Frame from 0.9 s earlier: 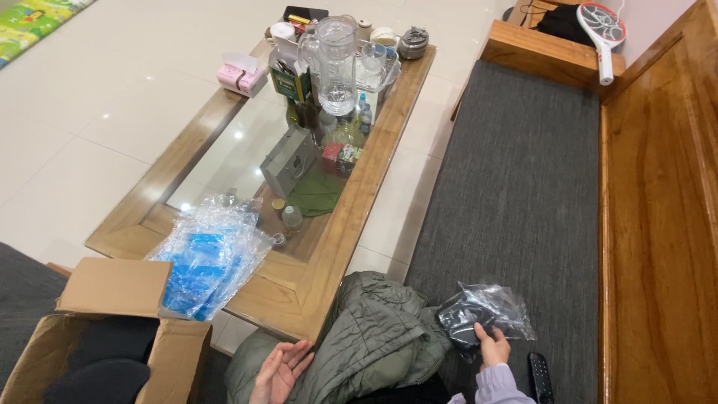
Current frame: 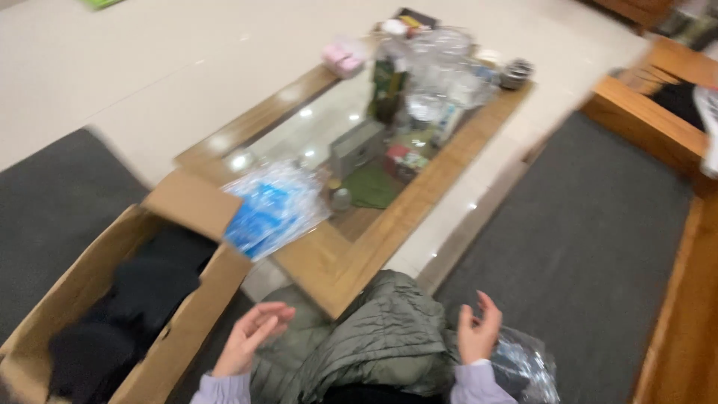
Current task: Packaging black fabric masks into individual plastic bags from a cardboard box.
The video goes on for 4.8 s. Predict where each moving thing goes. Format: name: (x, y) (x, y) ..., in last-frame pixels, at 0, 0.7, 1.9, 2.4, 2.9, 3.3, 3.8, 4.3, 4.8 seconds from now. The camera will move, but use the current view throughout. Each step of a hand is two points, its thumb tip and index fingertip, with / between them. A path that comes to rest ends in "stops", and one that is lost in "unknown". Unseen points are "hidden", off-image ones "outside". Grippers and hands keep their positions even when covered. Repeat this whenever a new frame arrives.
stack of black fabric masks: (90, 352) (99, 353) (90, 360) (82, 363) (92, 364) (92, 359) (92, 366) (264, 307) (327, 282)
left hand: (274, 317)/(284, 308) (95, 352)/(66, 326) (84, 372)/(62, 346) (79, 373)/(62, 333) (72, 386)/(62, 365) (79, 376)/(82, 319) (73, 389)/(72, 360) (257, 323)/(261, 294) (321, 288)/(320, 264)
right hand: (467, 310)/(480, 296) (387, 306)/(381, 298) (388, 304)/(382, 299) (388, 304)/(382, 299) (388, 304)/(382, 298) (388, 304)/(381, 298) (390, 304)/(383, 299) (322, 317)/(325, 280) (331, 290)/(329, 270)

